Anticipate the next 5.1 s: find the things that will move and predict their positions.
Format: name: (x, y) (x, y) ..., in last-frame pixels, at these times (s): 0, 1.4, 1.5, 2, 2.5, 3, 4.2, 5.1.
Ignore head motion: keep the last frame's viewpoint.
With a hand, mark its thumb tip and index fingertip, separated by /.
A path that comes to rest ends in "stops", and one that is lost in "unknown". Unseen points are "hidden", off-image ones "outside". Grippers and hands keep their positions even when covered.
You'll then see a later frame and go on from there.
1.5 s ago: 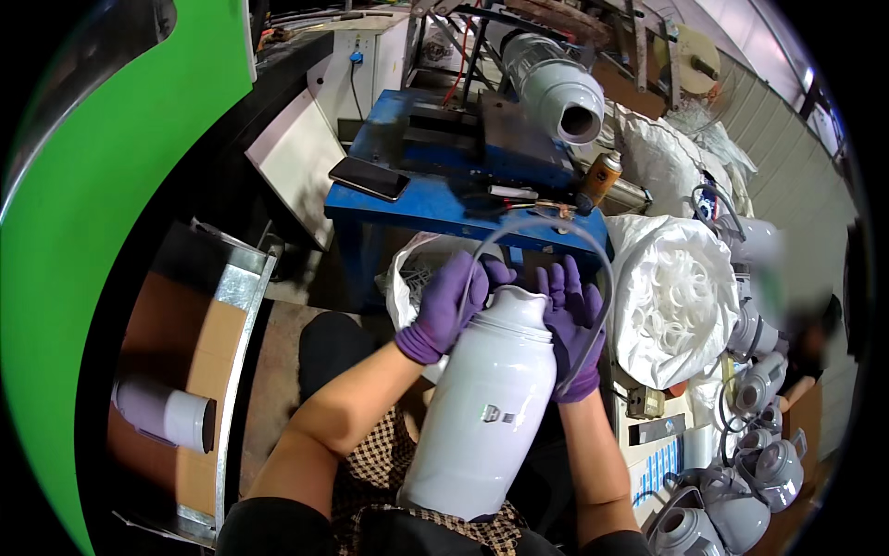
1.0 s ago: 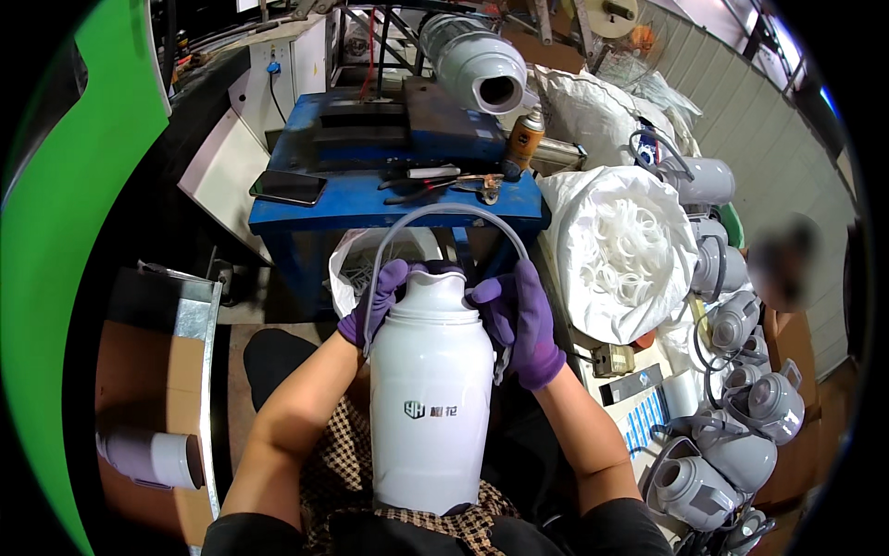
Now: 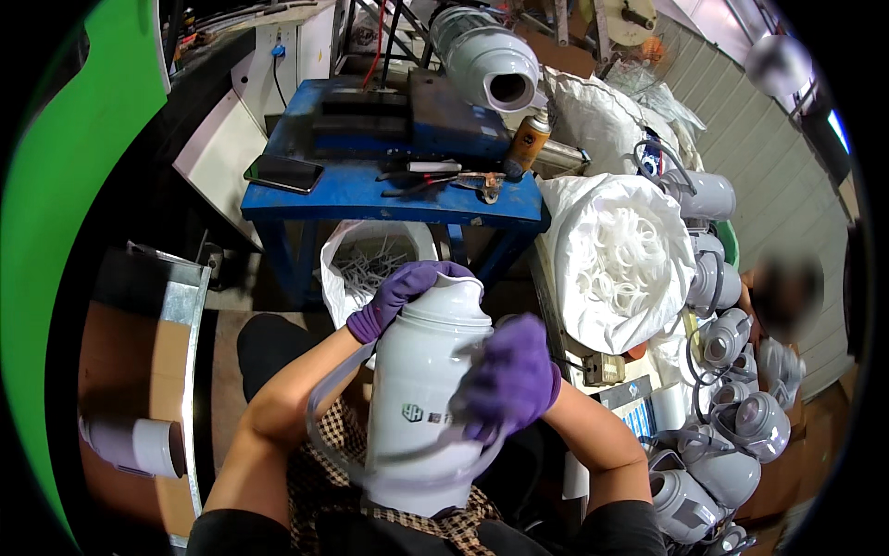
light grey thermos shell: (424, 399) hidden hidden hidden hidden hidden hidden (717, 275)
light grey thermos shell: (133, 445) (133, 445) (133, 445) (133, 445) (134, 420) (114, 417) (136, 393) (551, 396)
grey plastic sprue: hidden hidden hidden hidden hidden hidden (129, 278) (490, 407)
left hand: (428, 267)/(471, 280) (239, 285)/(243, 266) (199, 324)/(201, 310) (162, 445)/(164, 476) (183, 444)/(142, 448) (144, 455)/(128, 456) (146, 453)/(153, 441) (431, 435)/(444, 340)
right hand: (460, 412)/(465, 398) (687, 302)/(687, 291) (661, 304)/(662, 290) (336, 433)/(323, 413) (437, 391)/(437, 390) (436, 403)/(438, 401) (422, 424)/(429, 418) (465, 424)/(515, 377)

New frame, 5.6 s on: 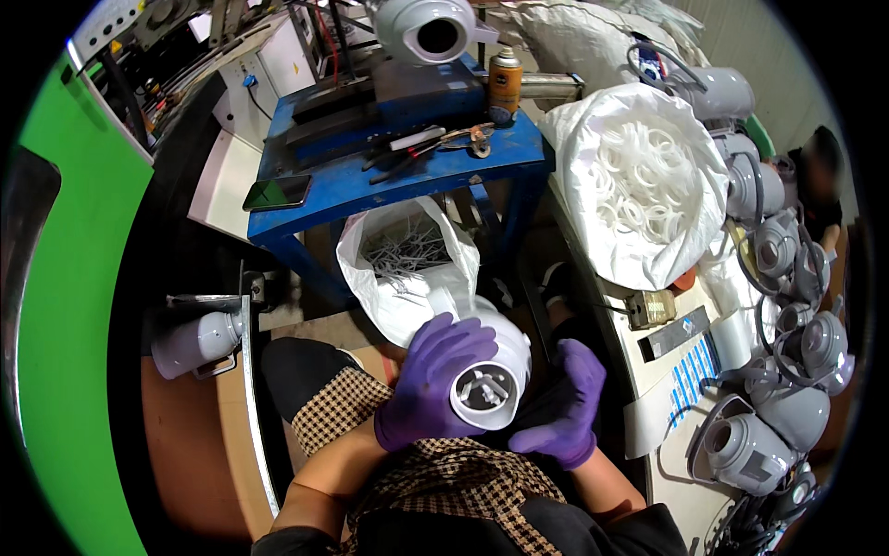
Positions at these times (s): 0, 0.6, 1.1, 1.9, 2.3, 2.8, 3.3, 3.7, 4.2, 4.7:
light grey thermos shell: (486, 361) (416, 289) (420, 283) (408, 288) (422, 306) (552, 301) (510, 305) (508, 322) (589, 300) (597, 306)
left hand: (496, 405)/(493, 346) (478, 366)/(486, 331) (489, 358)/(491, 328) (448, 316)/(419, 270) (457, 336)/(432, 284) (585, 358)/(592, 298) (549, 372)/(572, 338) (526, 387)/(540, 356) (509, 435)/(535, 446) (516, 415)/(540, 423)
right hand: (500, 441)/(566, 360) (475, 389)/(470, 367) (461, 384)/(470, 358) (638, 220)/(644, 218) (635, 219)/(639, 218) (616, 384)/(621, 342) (545, 388)/(547, 377) (500, 410)/(503, 393) (664, 403)/(677, 389) (662, 402)/(670, 398)

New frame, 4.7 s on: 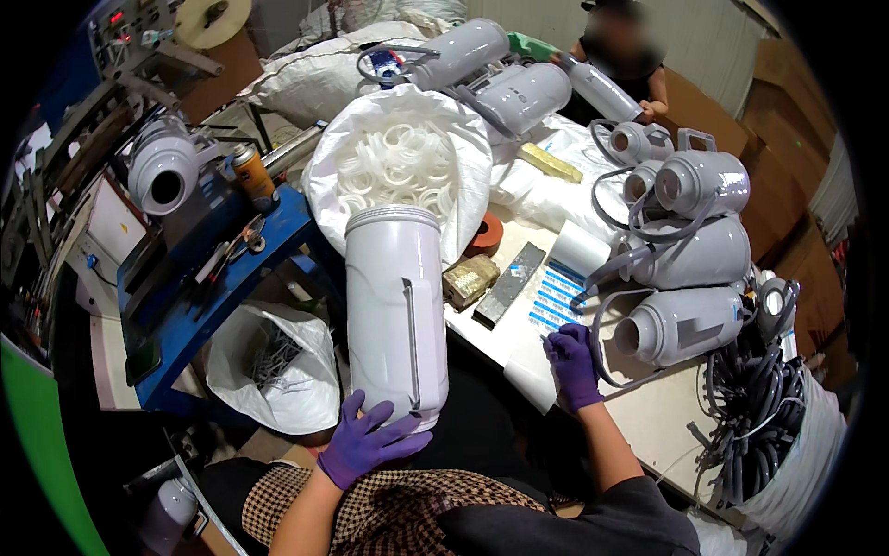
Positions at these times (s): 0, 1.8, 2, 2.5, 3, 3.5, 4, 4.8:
light grey thermos shell: (396, 320) (114, 300) (133, 185) (79, 271) stops
light grey thermos shell: (165, 167) (315, 346) (356, 426) (364, 435) (380, 432) (384, 426) (296, 397) (347, 428)
small blue and white sticker: (547, 341) (101, 205) hidden hidden hidden hidden hidden hidden
left hand: (405, 441)/(425, 437) (155, 406)/(108, 378) (204, 231)/(189, 182) (285, 317)/(295, 267) (359, 453)/(384, 429) (365, 443)/(367, 420) (206, 338)/(206, 324) (280, 344)/(280, 321)
right hand: (546, 346)/(551, 338) (395, 388)/(411, 367) (394, 440)/(395, 419) (381, 408)/(358, 387) (422, 261)/(431, 229) (726, 387)/(736, 379) (722, 386)/(730, 382) (673, 266)/(681, 228)

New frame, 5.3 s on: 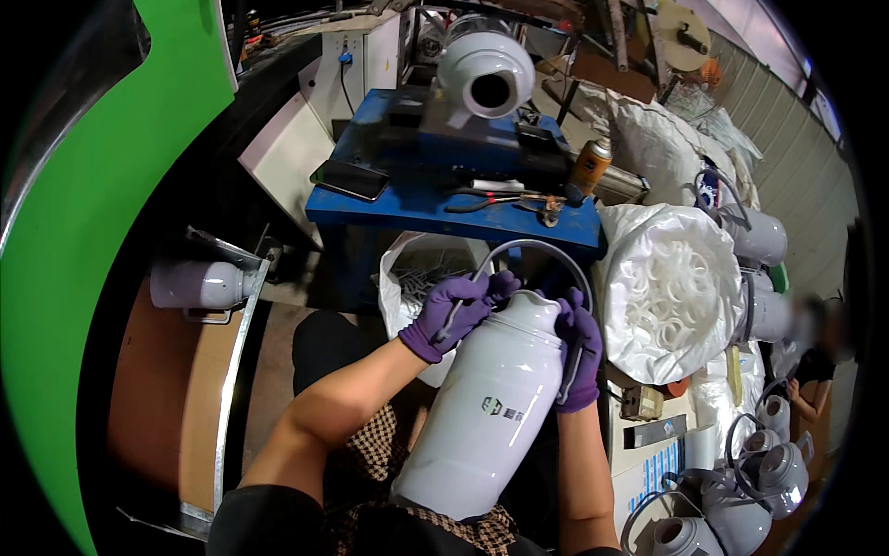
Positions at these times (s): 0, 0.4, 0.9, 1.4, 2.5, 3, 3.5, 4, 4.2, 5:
light grey thermos shell: (483, 406) (476, 415) (459, 419) (459, 409) (482, 412) (736, 354) hidden hidden hidden hidden
light grey thermos shell: (200, 285) (200, 285) (200, 285) (200, 285) (200, 285) (200, 285) (200, 285) (203, 286) (203, 289) (192, 353)
grey arched carry handle: (535, 243) (549, 246) (544, 406) (501, 218) (527, 224) hidden hidden hidden hidden hidden
left hand: (479, 281)/(492, 283) (500, 304)/(514, 298) (485, 409)/(469, 367) (472, 293)/(494, 280) (462, 265)/(493, 286) (453, 277)/(465, 275) (286, 269)/(297, 261) (177, 285)/(147, 283) (172, 278)/(139, 283) (208, 387)/(217, 402)
right hand: (581, 312)/(575, 292) (605, 319)/(570, 304) (540, 326)/(505, 288) (595, 307)/(553, 273) (560, 290)/(536, 285) (692, 390)/(694, 376) unknown

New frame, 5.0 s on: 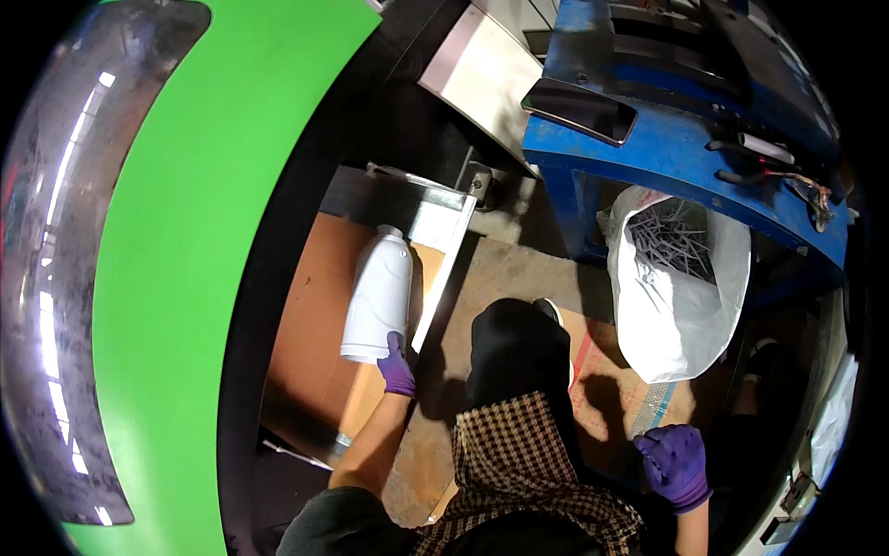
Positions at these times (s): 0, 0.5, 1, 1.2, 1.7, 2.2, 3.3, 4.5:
light grey thermos shell: (378, 297) (557, 328) (693, 477) (730, 479) (643, 533) (627, 477) (732, 427) (721, 417)
grey plastic sprue: hidden hidden hidden hidden (625, 543) hidden hidden (699, 430)
left hand: (393, 333)/(402, 345) (456, 438)/(449, 412) (600, 458)/(620, 436) (599, 462)/(626, 395) (632, 545)/(673, 499) (638, 524)/(675, 481) (700, 498)/(740, 477) (705, 438)/(736, 400)
right hand: (650, 457)/(641, 444) (716, 504)/(740, 433) (749, 522)/(784, 493) unknown

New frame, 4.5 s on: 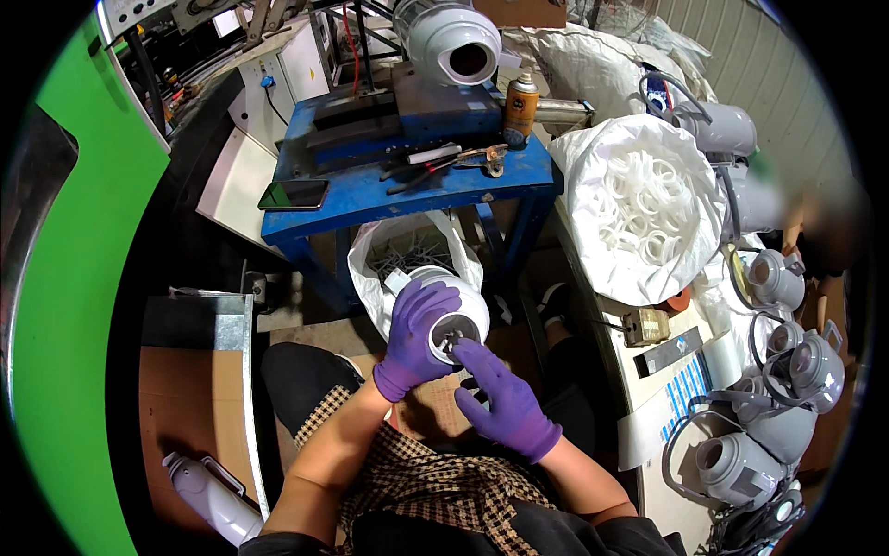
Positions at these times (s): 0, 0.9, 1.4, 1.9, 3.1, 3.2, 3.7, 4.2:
light grey thermos shell: (444, 314) (437, 309) (437, 309) (432, 315) (461, 338) (467, 324) (559, 294) (565, 293)
white plastic ring: hidden hidden (657, 218) (565, 297) hidden hidden hidden hidden
left hand: (471, 346)/(462, 304) (453, 334)/(437, 284) (456, 338)/(441, 288) (455, 346)/(440, 294) (480, 386)/(480, 351) (476, 404)/(476, 376) (500, 390)/(530, 407) (508, 397)/(536, 410)
right hand: (463, 393)/(461, 347) (643, 222)/(644, 219) (656, 212)/(661, 200) (568, 313)/(576, 317) (465, 411)/(462, 382) (540, 413)/(542, 392) (656, 437)/(667, 429) (646, 430)/(665, 419)

